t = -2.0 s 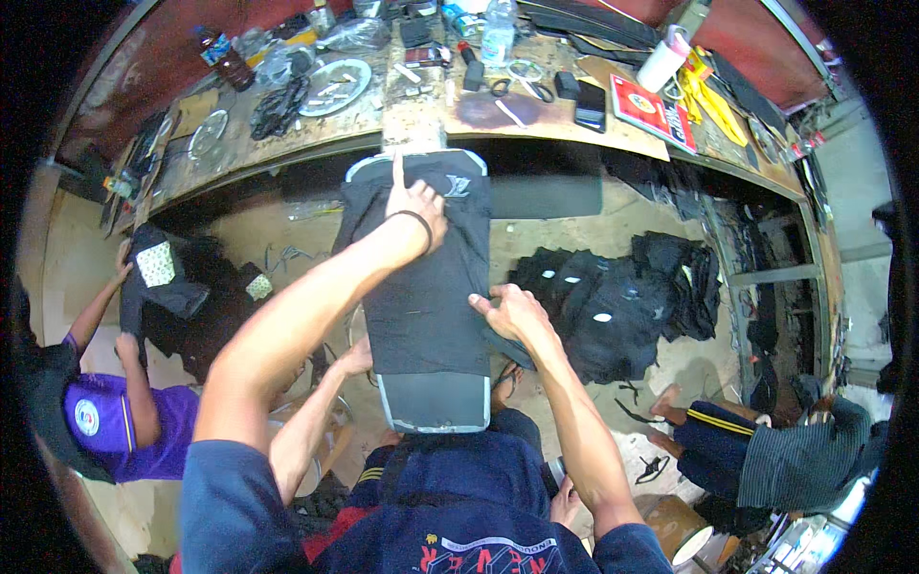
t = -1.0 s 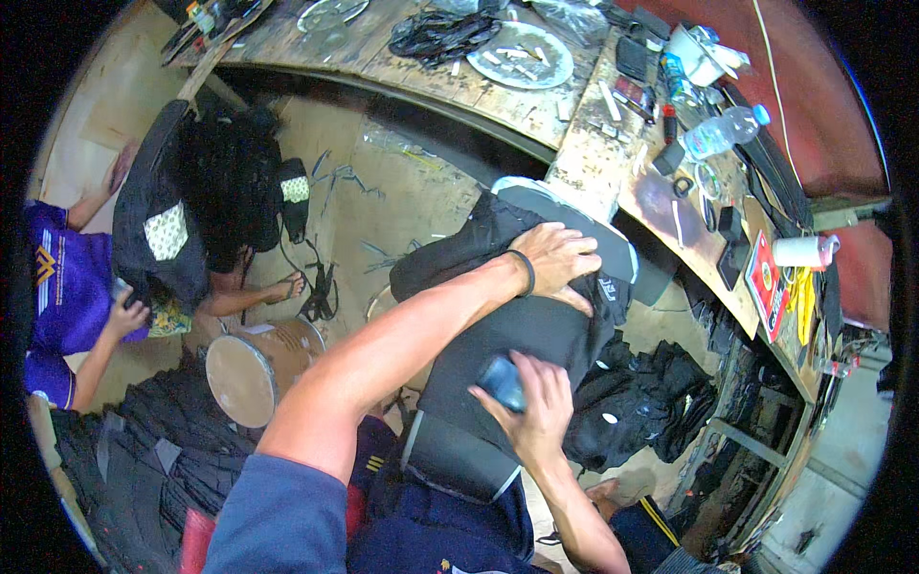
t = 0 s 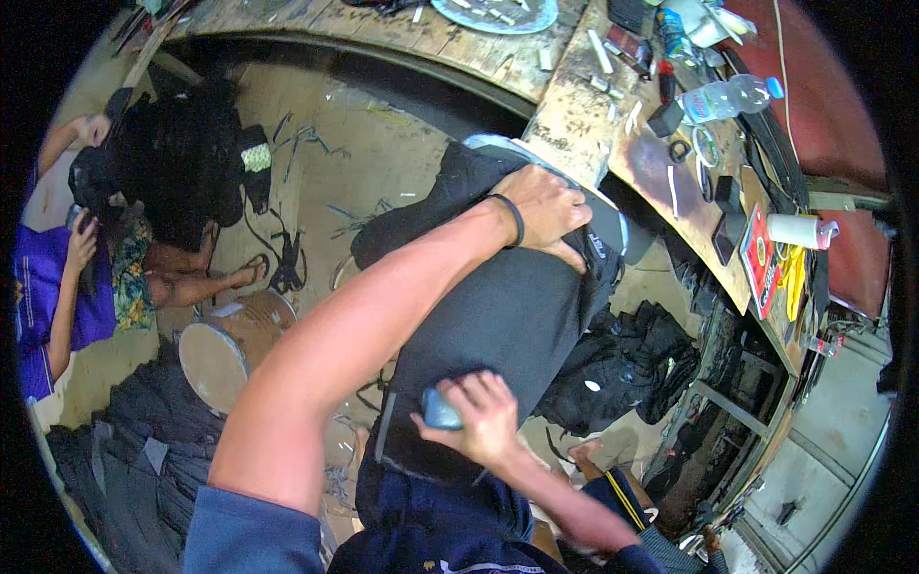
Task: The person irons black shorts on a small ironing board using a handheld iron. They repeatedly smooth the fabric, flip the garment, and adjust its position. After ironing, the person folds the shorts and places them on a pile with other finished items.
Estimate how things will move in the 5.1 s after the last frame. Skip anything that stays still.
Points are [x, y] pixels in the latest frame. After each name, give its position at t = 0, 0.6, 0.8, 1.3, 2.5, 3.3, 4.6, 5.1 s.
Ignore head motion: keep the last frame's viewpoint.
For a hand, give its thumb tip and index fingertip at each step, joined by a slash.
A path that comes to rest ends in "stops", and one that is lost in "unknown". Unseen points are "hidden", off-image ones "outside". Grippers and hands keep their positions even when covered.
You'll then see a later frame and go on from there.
black shorts with white patterned pocket: [495, 309] [488, 305] [465, 319] [488, 296] [481, 325] [501, 287] [530, 259] [516, 273]
small blue handheld iron: [442, 409] [458, 427] [478, 295] [513, 361] [587, 269] [566, 263] [481, 312] [512, 360]
left hand: [575, 269]/[563, 216] [570, 261]/[552, 209] [574, 263]/[558, 209] [584, 266]/[581, 211] [516, 254]/[433, 168] [579, 223]/[562, 119] [593, 224]/[602, 129] [574, 233]/[599, 164]
right hand: [425, 397]/[447, 371] [440, 415]/[467, 392] [447, 358]/[478, 340] [488, 354]/[511, 340] [542, 265]/[610, 257] [547, 278]/[575, 270] [457, 331]/[481, 324] [486, 353]/[514, 345]

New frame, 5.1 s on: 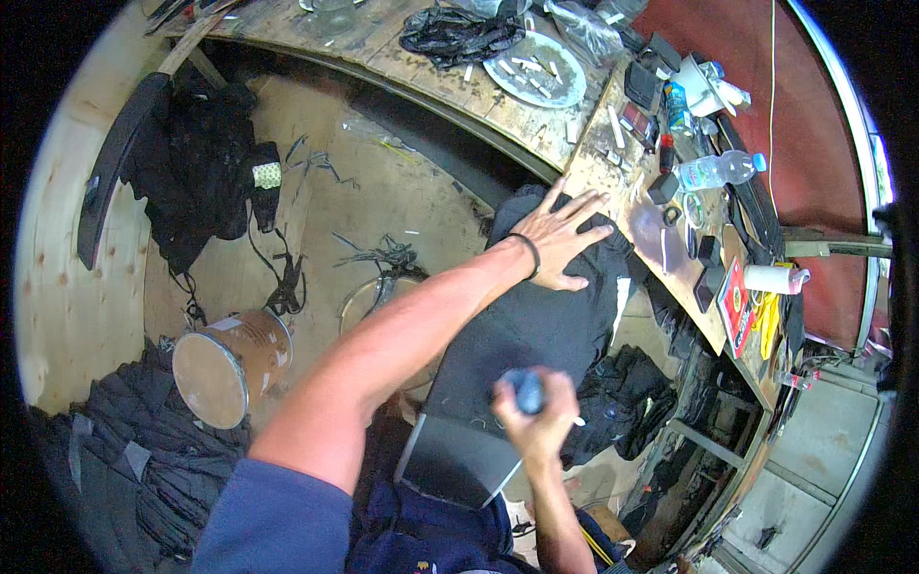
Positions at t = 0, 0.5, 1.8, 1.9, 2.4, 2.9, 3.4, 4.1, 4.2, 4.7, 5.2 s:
black shorts with white patterned pocket: [528, 316] [533, 317] [526, 298] [512, 333] [519, 308] [433, 454] [462, 422] [495, 311] [490, 312] [494, 323] [485, 326]
small blue handheld iron: [526, 390] [475, 389] [526, 315] [531, 292] [555, 367] [464, 512] [506, 461] [528, 318] [520, 326] [452, 421] [510, 379]
left hand: [580, 285]/[605, 227] [586, 273]/[595, 184] [584, 274]/[587, 181] [579, 276]/[582, 186] [468, 269]/[461, 268] [340, 452]/[329, 456] [484, 416]/[499, 359] [573, 332]/[628, 265] [574, 333]/[629, 265] [581, 328]/[629, 261] [579, 322]/[625, 256]
right hand: [503, 384]/[528, 377] [454, 390]/[477, 374] [507, 305]/[532, 291] [510, 300]/[538, 290] [576, 340]/[576, 349] [449, 506]/[474, 499] [522, 439]/[518, 431] [496, 332]/[538, 321] [487, 338]/[528, 325] [435, 408]/[470, 382] [485, 389]/[520, 381]

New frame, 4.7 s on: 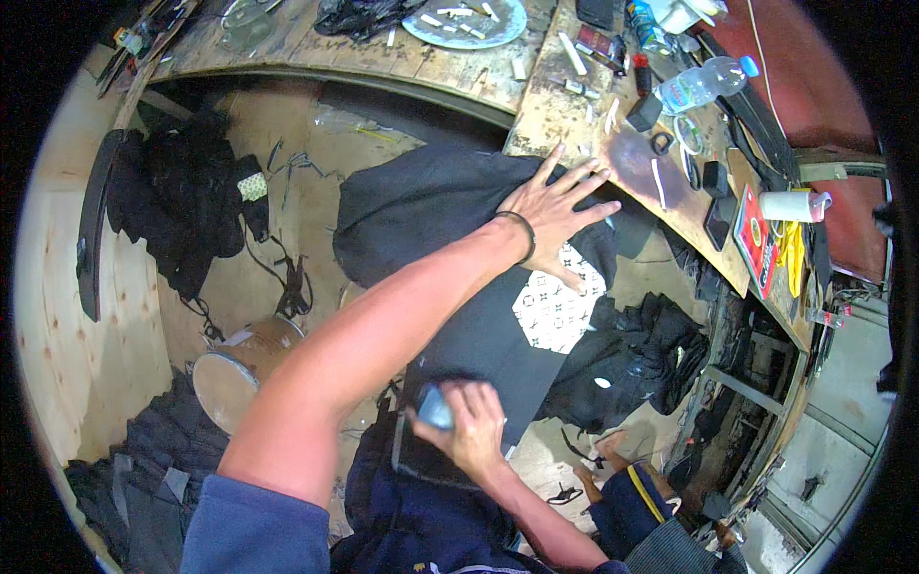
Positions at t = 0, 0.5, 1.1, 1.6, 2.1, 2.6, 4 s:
black shorts with white patterned pocket: [474, 294] [466, 299] hidden hidden [467, 272] [469, 366] [495, 307]
small blue handheld iron: [435, 408] [497, 354] [489, 367] [551, 333] [539, 358] [522, 396] [594, 252]
right hand: [417, 396]/[449, 364] [472, 369]/[507, 355] [469, 370]/[501, 351] [495, 383]/[527, 368] [515, 348]/[532, 335] [484, 402]/[549, 378] [561, 236]/[613, 239]

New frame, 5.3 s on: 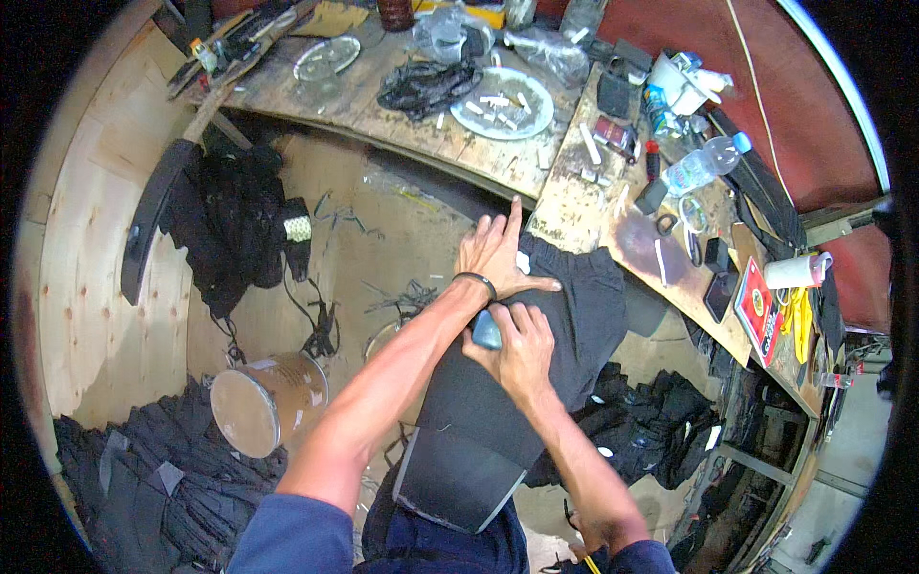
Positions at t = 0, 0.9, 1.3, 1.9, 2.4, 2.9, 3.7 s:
black shorts with white patterned pocket: [524, 344] [507, 351] [509, 354] [516, 352] [539, 346] [494, 296] [548, 545]
small blue handheld iron: [488, 329] [521, 334] [538, 330] [525, 344] [466, 431] [522, 532] outside
left hand: [555, 294]/[509, 197] [554, 287]/[511, 210] [551, 282]/[511, 215] [556, 285]/[515, 216] [559, 286]/[521, 220] [454, 311]/[441, 283] outside
right hand: [469, 339]/[494, 322] [491, 364]/[517, 352] [492, 386]/[519, 378] [485, 384]/[512, 379] [464, 417]/[482, 409] [555, 350]/[567, 353] outside

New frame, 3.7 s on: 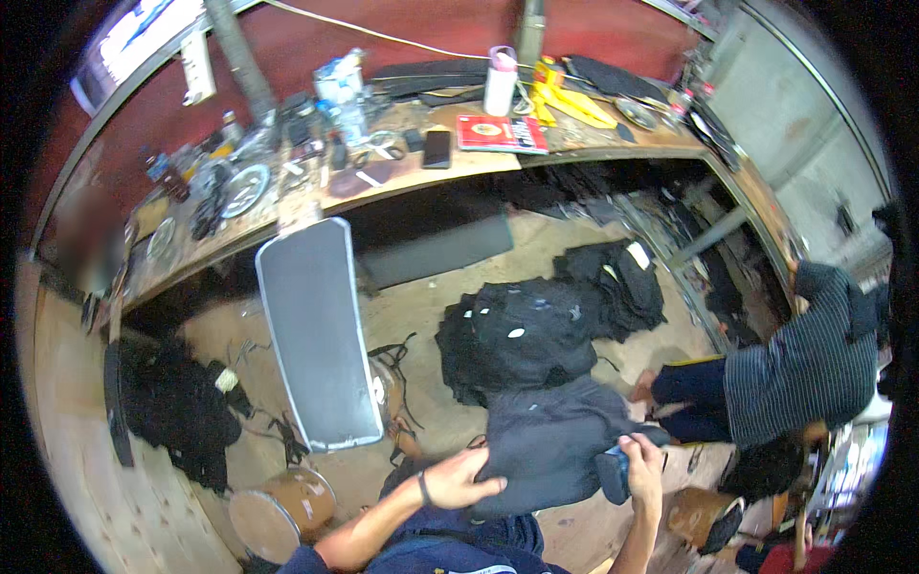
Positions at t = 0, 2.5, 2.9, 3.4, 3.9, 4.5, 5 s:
black shorts with white patterned pocket: [553, 445] [555, 353] stops
right hand: [618, 437]/[616, 438] [526, 518]/[526, 524] [535, 526]/[531, 532] [529, 571]/outside outside outside outside

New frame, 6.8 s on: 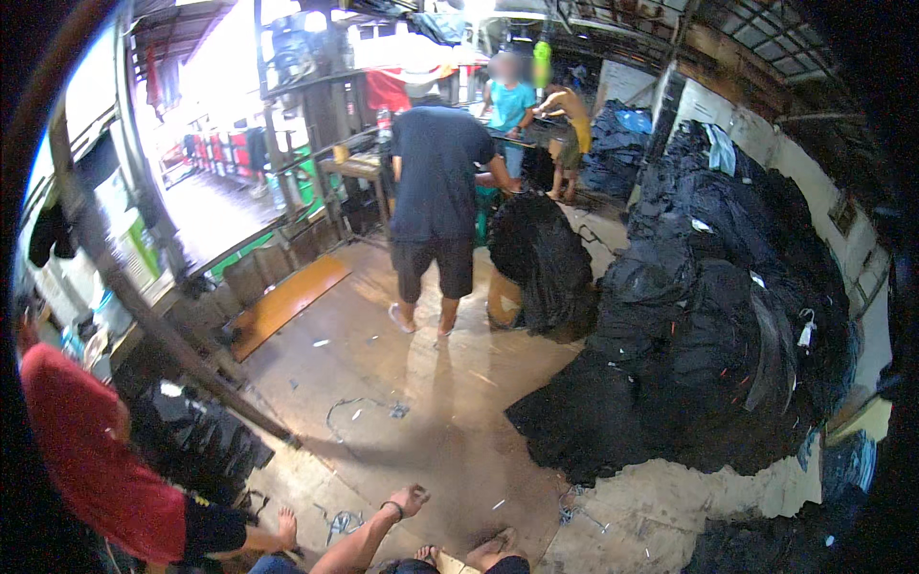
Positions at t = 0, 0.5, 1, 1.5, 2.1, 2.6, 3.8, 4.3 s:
left hand: [430, 497]/[422, 494] [434, 488]/[425, 497] [441, 375]/[437, 376] [447, 443]/[442, 450] [447, 490]/[445, 493] outside unknown
right hand: outside [588, 457]/[595, 463] [552, 376]/[557, 384] [547, 380]/[552, 385] [508, 401]/[513, 397] [409, 491]/[407, 483] outside unknown

